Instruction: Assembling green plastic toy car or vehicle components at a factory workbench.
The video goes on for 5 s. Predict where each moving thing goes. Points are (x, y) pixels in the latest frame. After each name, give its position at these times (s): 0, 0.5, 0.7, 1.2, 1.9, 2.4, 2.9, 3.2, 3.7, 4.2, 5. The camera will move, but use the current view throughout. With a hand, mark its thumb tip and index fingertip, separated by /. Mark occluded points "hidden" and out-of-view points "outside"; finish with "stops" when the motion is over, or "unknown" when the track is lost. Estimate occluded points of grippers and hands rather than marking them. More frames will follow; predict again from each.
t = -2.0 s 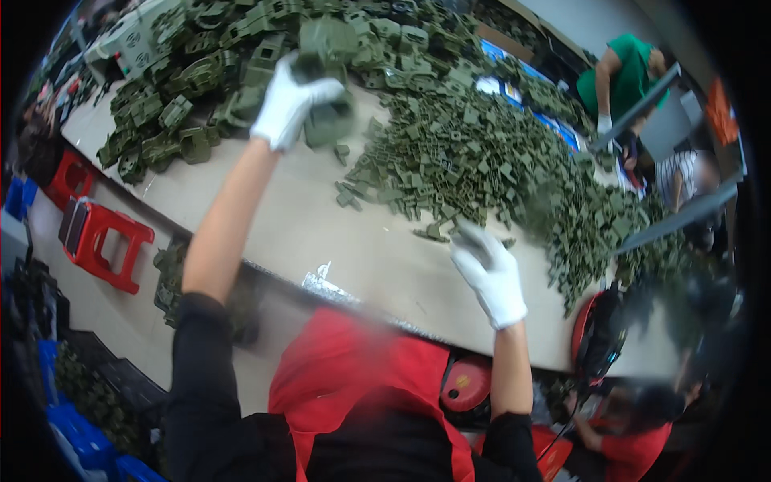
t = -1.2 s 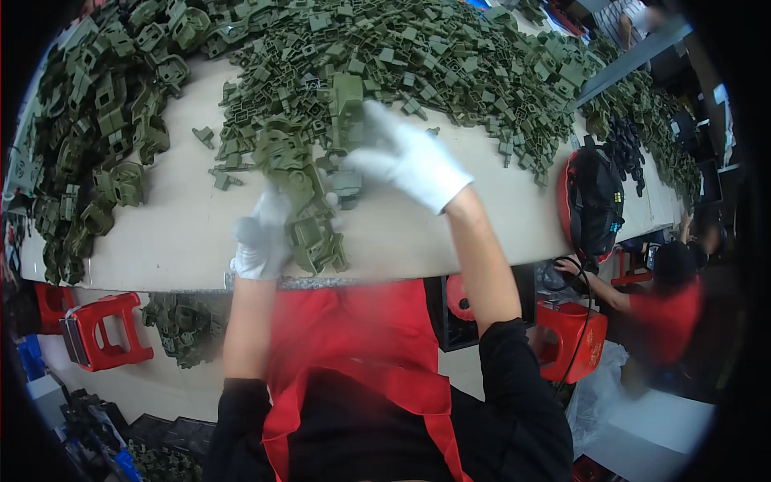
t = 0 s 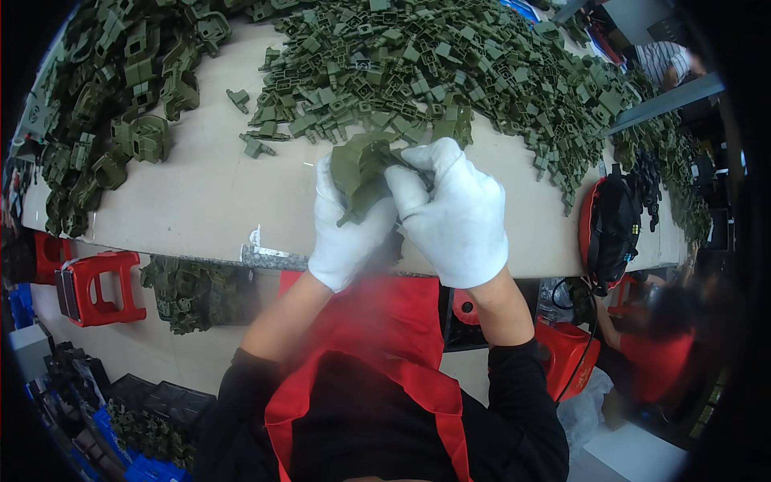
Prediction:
green toy vehicle body half: (363, 181) (372, 176) (355, 161) (352, 185) (359, 178) (347, 177) (360, 192) (368, 196) (362, 195) (360, 189) (335, 175)
green toy vehicle body half: (452, 128) (452, 128) (452, 128) (452, 128) (452, 128) (452, 128) (426, 144) (421, 141) (496, 176) (404, 187) (343, 159)
small green plastic insert: (395, 157) (402, 142) hidden hidden hidden hidden hidden hidden hidden hidden hidden
small green plastic insert: hidden hidden hidden (549, 169) (398, 218) (389, 209) (394, 210) (400, 219) (397, 218) hidden hidden
left hand: (391, 197)/(361, 146) (403, 201)/(369, 153) (390, 186)/(349, 136) (344, 157)/(352, 146) (371, 175)/(341, 136) (365, 178)/(335, 143) (346, 149)/(363, 142) (354, 150)/(373, 146) (335, 147)/(358, 137) (294, 160)/(367, 130) (337, 163)/(343, 130)
right hand: (400, 168)/(415, 159) (405, 155)/(412, 148) (388, 148)/(398, 139) (519, 171)/(526, 171) (390, 232)/(400, 228) (387, 222)/(394, 224) (444, 127)/(465, 138) (424, 139)/(456, 137) (449, 210)/(455, 196) (434, 173)/(436, 152) (383, 219)/(396, 170)

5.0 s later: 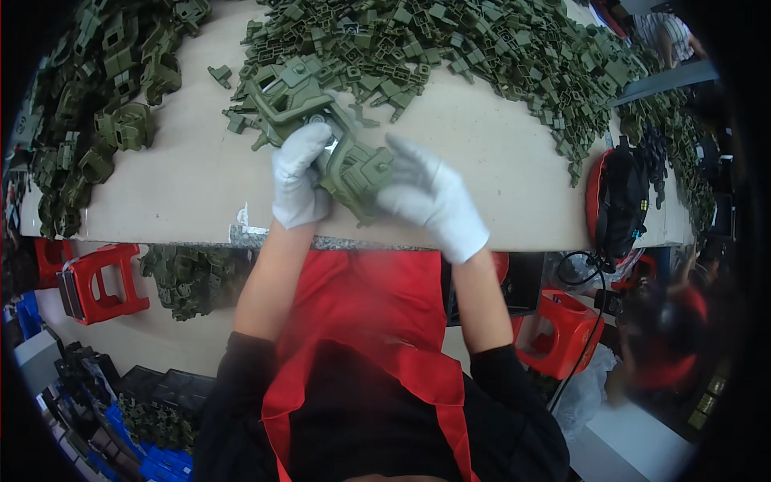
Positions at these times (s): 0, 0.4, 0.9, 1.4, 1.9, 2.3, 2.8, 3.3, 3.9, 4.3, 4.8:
green toy vehicle body half: (323, 145) (354, 153) (383, 229) (401, 180) (337, 191) (340, 193) (349, 188) (344, 191) hidden hidden hidden
green toy vehicle body half: (330, 128) (358, 137) (379, 206) (397, 164) (333, 178) (336, 181) (347, 173) (353, 173) hidden hidden hidden
left hand: (323, 132)/(330, 97) (311, 238)/(314, 206) (378, 256)/(356, 198) (397, 234)/(360, 175) (343, 213)/(321, 161) (350, 211)/(336, 159) (352, 213)/(336, 158) (348, 211)/(325, 138) (221, 140)/(194, 122) (180, 61)/(152, 69) (269, 150)/(254, 101)
right hand: (375, 190)/(389, 137) (394, 188)/(410, 126) (396, 255)/(385, 184) (414, 191)/(409, 126) (369, 188)/(364, 144) (354, 202)/(331, 159) (353, 214)/(352, 150) (378, 201)/(375, 173) outside (528, 37)/(516, 36) (277, 154)/(283, 83)

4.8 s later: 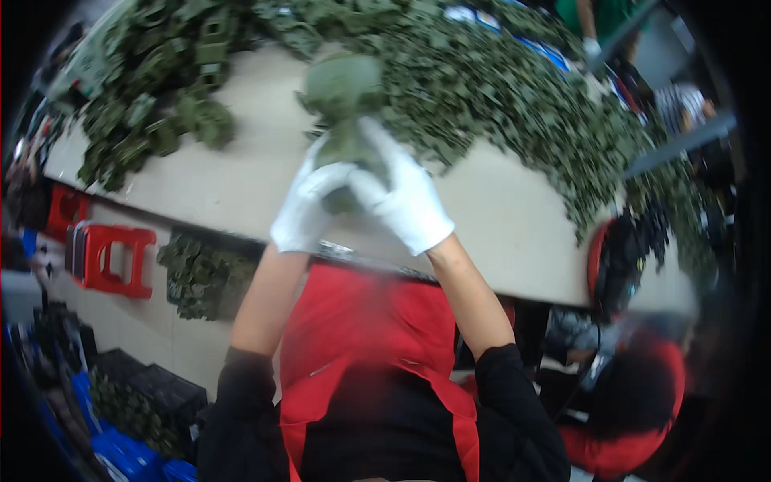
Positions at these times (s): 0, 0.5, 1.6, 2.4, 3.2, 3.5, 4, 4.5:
green toy vehicle body half: (342, 145) (350, 185) (404, 191) (430, 191) (439, 189) (417, 182) (410, 182) (423, 183)
green toy vehicle body half: (347, 94) (408, 127) (380, 121) stops
small green plastic insert: hidden hidden (495, 161) (471, 169) (472, 158) hidden hidden hidden
small green plastic insert: hidden hidden hidden hidden hidden (484, 171) (511, 174) (504, 172)
left hand: (352, 172)/(336, 132) (360, 223)/(375, 178) (426, 199)/(405, 143) (445, 198)/(423, 152) (454, 199)/(445, 154) (428, 154)/(402, 120) (415, 157)/(399, 124) (429, 161)/(408, 123)
right hand: (359, 177)/(373, 124) (426, 166)/(431, 134) (495, 168)/(497, 152) (473, 183)/(485, 178) (475, 166)/(485, 158) (471, 175)/(498, 171) (514, 186)/(521, 175) (533, 175)/(536, 168)

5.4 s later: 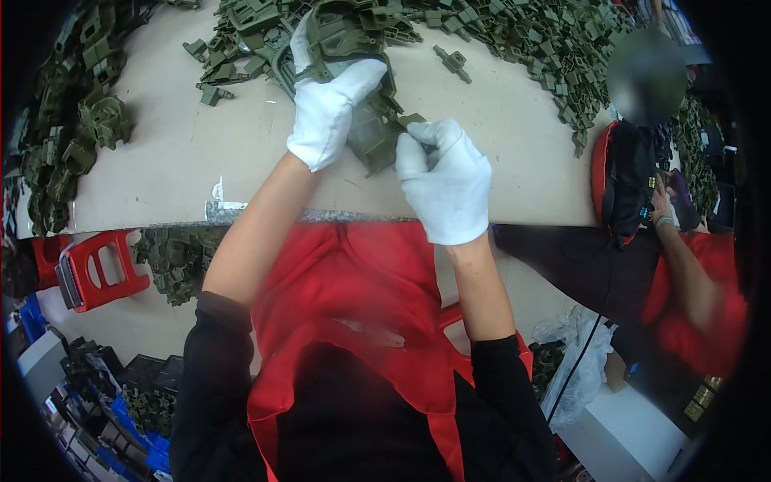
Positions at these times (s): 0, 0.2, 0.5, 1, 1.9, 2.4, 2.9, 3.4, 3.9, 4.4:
green toy vehicle body half: (361, 84) (359, 83) (356, 85) (341, 78) (255, 125) (269, 143) (285, 119) (259, 129) (296, 119) (378, 163)
green toy vehicle body half: (265, 36) (265, 36) (265, 36) (265, 36) (282, 120) (284, 125) (296, 100) (268, 109) (300, 96) (378, 137)
small green plastic insert: (411, 122) (406, 127) (408, 122) (387, 119) hidden hidden hidden hidden hidden hidden
left hand: (372, 74)/(339, 38) (344, 82)/(356, 71) (362, 82)/(368, 67) (363, 68)/(301, 30) (176, 177)/(246, 78) (192, 178)/(276, 77) (277, 102)/(283, 80) (254, 122)/(230, 61) (308, 144)/(305, 102) (366, 211)/(357, 127)
right hand: (412, 138)/(419, 135) (400, 151)/(406, 144) (404, 143)/(406, 134) (399, 137)/(399, 123) (335, 116)/(312, 81) (325, 126)/(307, 91) (353, 94)/(347, 61) (320, 177)/(323, 112) (344, 158)/(361, 75) (405, 197)/(391, 109)

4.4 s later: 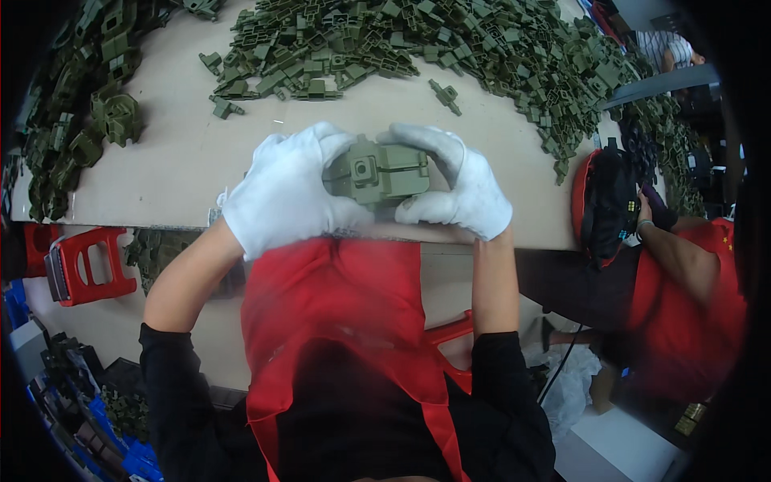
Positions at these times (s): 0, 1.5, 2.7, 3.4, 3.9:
green toy vehicle body half: (376, 184) (404, 160) (380, 160) (380, 163) hidden
green toy vehicle body half: (377, 160) (404, 144) (379, 150) (380, 150) hidden
left hand: (363, 226)/(359, 150) (398, 199)/(365, 159) (374, 185)/(382, 148) (369, 183)/(366, 146) (321, 127)/(333, 93)
right hand: (398, 216)/(391, 136) (400, 167)/(403, 127) (372, 170)/(385, 137) (382, 172)/(382, 138) (313, 156)/(344, 141)

